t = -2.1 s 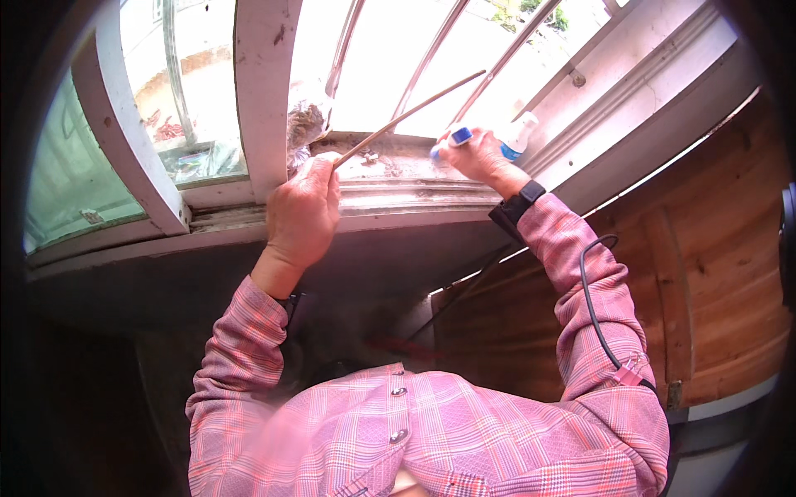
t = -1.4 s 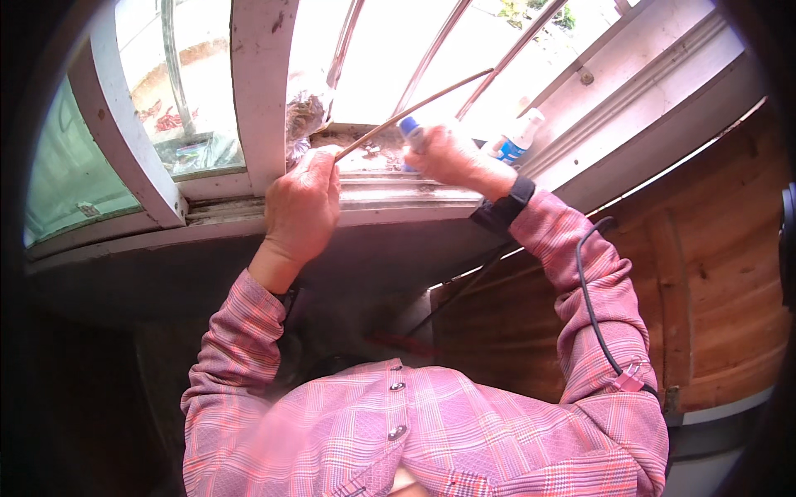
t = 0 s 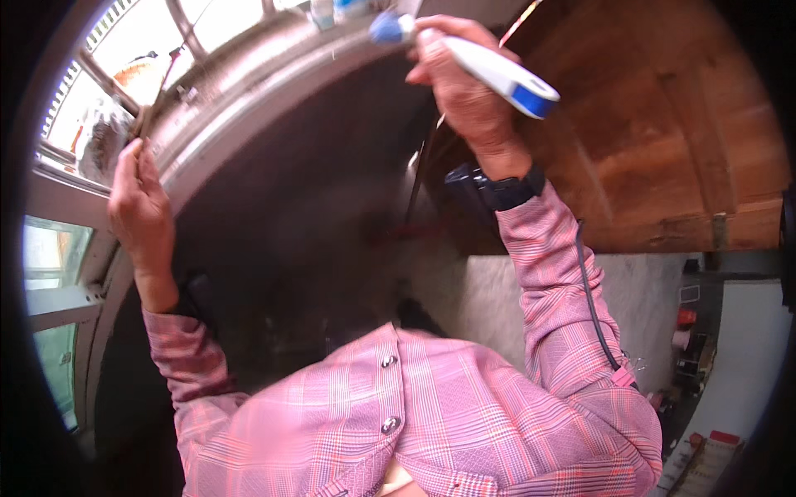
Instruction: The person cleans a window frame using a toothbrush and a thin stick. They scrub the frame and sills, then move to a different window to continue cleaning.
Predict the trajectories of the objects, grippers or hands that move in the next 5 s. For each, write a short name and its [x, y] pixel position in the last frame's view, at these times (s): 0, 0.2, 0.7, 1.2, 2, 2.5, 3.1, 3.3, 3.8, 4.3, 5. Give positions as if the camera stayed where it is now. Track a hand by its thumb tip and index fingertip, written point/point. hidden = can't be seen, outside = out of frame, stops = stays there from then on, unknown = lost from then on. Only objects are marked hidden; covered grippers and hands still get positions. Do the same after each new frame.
white and blue scrub brush: [470, 60] [483, 179] [481, 285] [510, 260] [477, 312] [531, 330] [600, 307] [619, 299] [659, 281] [666, 180] [651, 143]
thin wooden stick: [158, 97] [166, 85] [364, 178] [491, 251] hidden hidden hidden hidden [646, 266] [667, 176] [638, 98]
left hand: [144, 151]/[140, 140] [138, 154]/[135, 142] [176, 173]/[186, 171] [451, 273]/[447, 268] [320, 307]/[321, 300] [475, 295]/[476, 292] [665, 417]/[659, 419] [677, 381]/[681, 387] [629, 237]/[629, 238] [660, 185]/[656, 187] [635, 101]/[633, 102]
right hand: [425, 37]/[417, 24] [462, 161]/[456, 152] [469, 278]/[470, 273] [490, 254]/[483, 244] [482, 317]/[480, 314] [534, 336]/[532, 333] [558, 325]/[558, 324] [572, 316]/[572, 317] [656, 271]/[651, 270] [663, 175]/[660, 174] [648, 139]/[648, 144]

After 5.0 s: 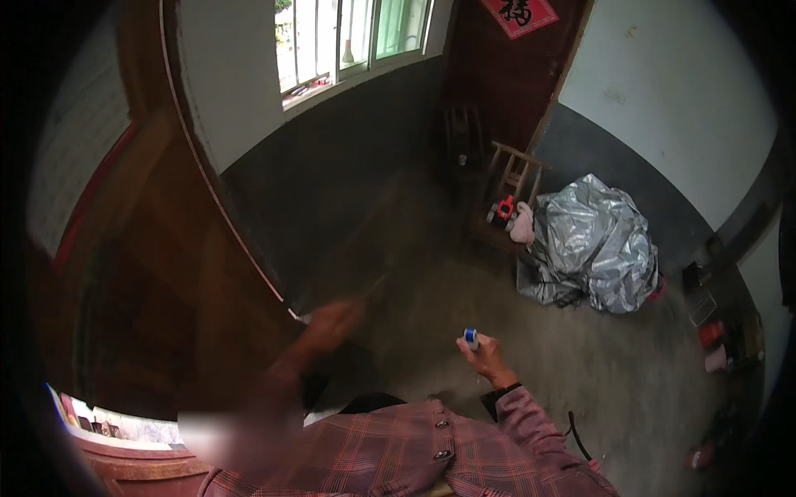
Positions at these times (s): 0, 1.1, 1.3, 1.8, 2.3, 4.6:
white and blue scrub brush: [473, 340] [467, 195] [455, 173] [438, 118] [430, 66] [402, 57]
thin wooden stick: [371, 290] [306, 103] [305, 67] [354, 31] [337, 45] hidden
left hand: [354, 315]/[357, 314] [318, 108]/[320, 104] [316, 72]/[314, 71] [354, 32]/[349, 23] [340, 47]/[330, 45] unknown
right hand: [458, 341]/[467, 344] [458, 195]/[458, 197] [447, 173]/[447, 173] [432, 117]/[432, 119] [425, 67]/[427, 60] [400, 60]/[400, 61]

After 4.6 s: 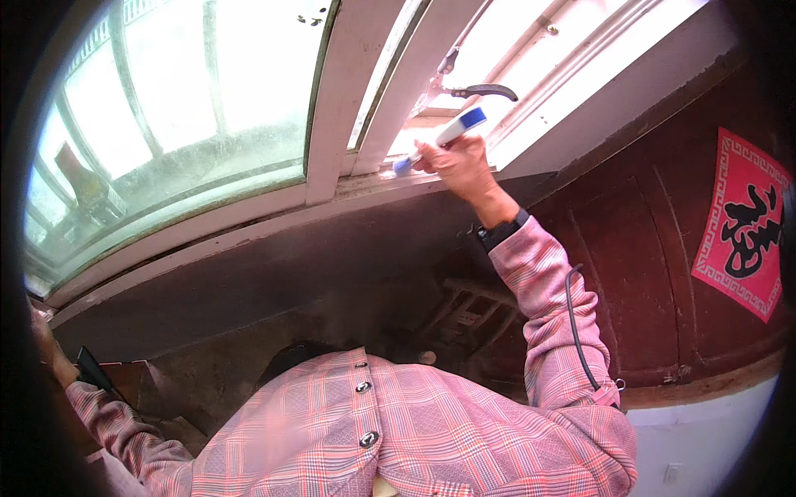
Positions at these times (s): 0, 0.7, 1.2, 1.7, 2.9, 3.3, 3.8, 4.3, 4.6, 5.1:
white and blue scrub brush: [443, 138] [465, 147] [499, 161] [490, 163] [424, 262] [266, 296] [150, 295] [126, 246] [133, 243] [108, 260]
thin wooden stick: hidden hidden hidden hidden [123, 185] [121, 223] hidden hidden hidden hidden
sliding window sash with green-tinted glass: hidden hidden [185, 106] [67, 173] [154, 126] hidden hidden hidden hidden hidden
right hand: [426, 143]/[431, 147] [441, 148]/[444, 155] [471, 161]/[461, 151] [469, 155]/[464, 149] [406, 263]/[404, 249] [254, 308]/[243, 288] [142, 288]/[151, 266] [121, 245]/[131, 239] [126, 244]/[139, 240] [102, 256]/[114, 254]

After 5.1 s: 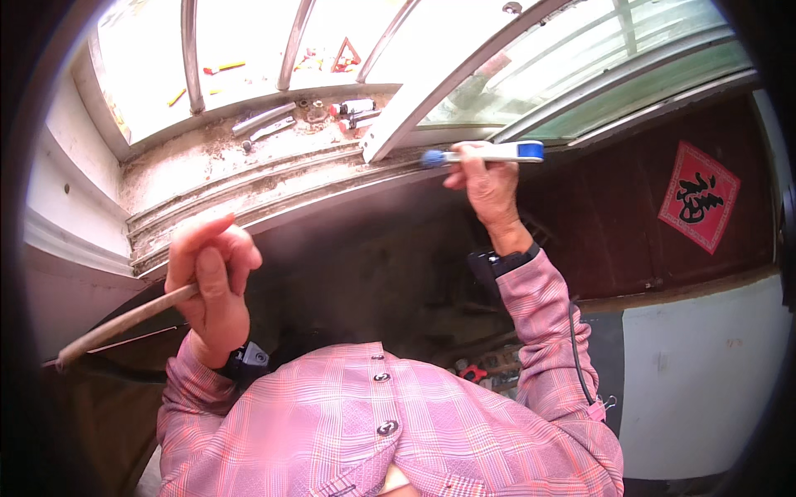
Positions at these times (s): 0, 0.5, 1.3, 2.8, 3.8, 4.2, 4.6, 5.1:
white and blue scrub brush: [485, 153] [520, 149] [393, 161] [528, 162] [519, 199] [450, 221] [409, 243] [404, 256]
thin wooden stick: [134, 317] [214, 289] [190, 290] [413, 4] [520, 37] [445, 181] [399, 201] [423, 235]
sliding window sash with pale frame: [545, 62] [545, 62] [545, 62] [548, 94] [568, 83] [560, 99] stops
left hand: [203, 254]/[225, 213] [271, 262]/[289, 236] [232, 272]/[245, 247] [445, 44]/[402, 57] [521, 67]/[488, 63] [446, 228]/[443, 207] [417, 250]/[417, 236] [405, 264]/[399, 260]
right hand: [469, 148]/[457, 150] [499, 144]/[499, 144] [368, 170]/[377, 179] [511, 155]/[508, 148] [500, 194]/[498, 204] [433, 233]/[435, 238] [399, 261]/[399, 258] [426, 234]/[416, 233]

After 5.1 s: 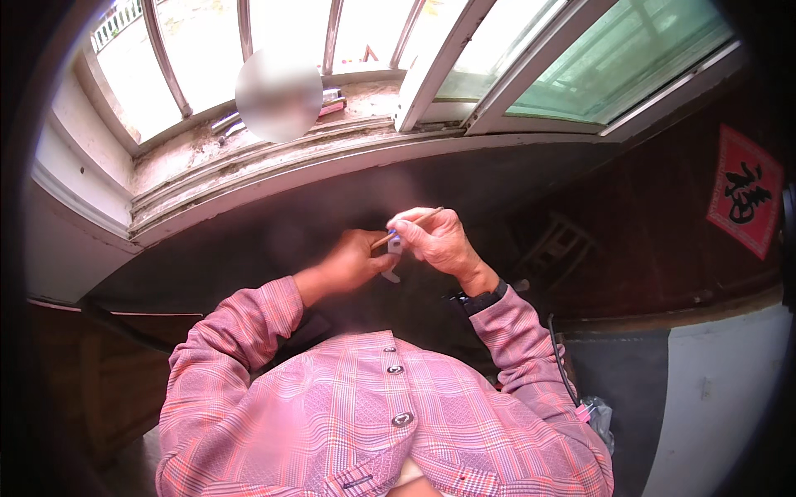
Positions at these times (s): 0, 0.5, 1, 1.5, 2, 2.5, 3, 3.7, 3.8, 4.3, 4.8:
white and blue scrub brush: [394, 250] [343, 251] [418, 227] [429, 159] outside outside outside hidden hidden hidden hidden
thin wooden stick: [408, 226] [506, 173] [466, 202] [481, 219] [491, 109] [512, 114] [512, 115] [496, 119] [497, 116] [510, 120] [514, 112]
left hand: [394, 259]/[389, 254] [347, 265]/[348, 257] [442, 245]/[443, 243] [449, 180]/[434, 188] [499, 18]/outside [503, 5]/outside outside outside outside outside outside
right hand: [402, 222]/[393, 221] [573, 165]/[554, 168] [489, 175]/[474, 186] [488, 187]/[489, 181] [468, 110]/[470, 112] [466, 109]/[459, 112] [472, 114]/[467, 118] [451, 114]/[443, 119] [453, 112]/[445, 119] [465, 112]/[455, 116] [470, 112]/[462, 116]

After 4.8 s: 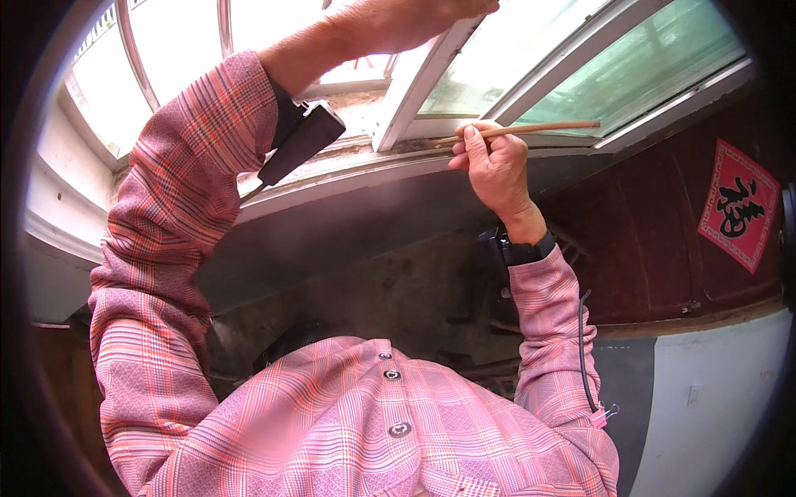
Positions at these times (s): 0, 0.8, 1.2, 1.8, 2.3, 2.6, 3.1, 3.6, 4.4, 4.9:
thin wooden stick: [512, 130] [463, 106] [496, 125] [502, 119] [494, 120] [496, 118] [488, 115] [503, 135] [487, 142] [503, 135]
left hand: outside [486, 2]/outside outside outside outside outside outside outside outside [516, 9]/[504, 1]
right hand: [466, 129]/[457, 132] [417, 112]/[404, 118] [449, 125]/[438, 130] [455, 121]/[444, 128] [455, 120]/[439, 128] [450, 118]/[435, 125] [442, 119]/[428, 128] [468, 127]/[458, 132] [457, 135]/[441, 139] [465, 128]/[459, 129]

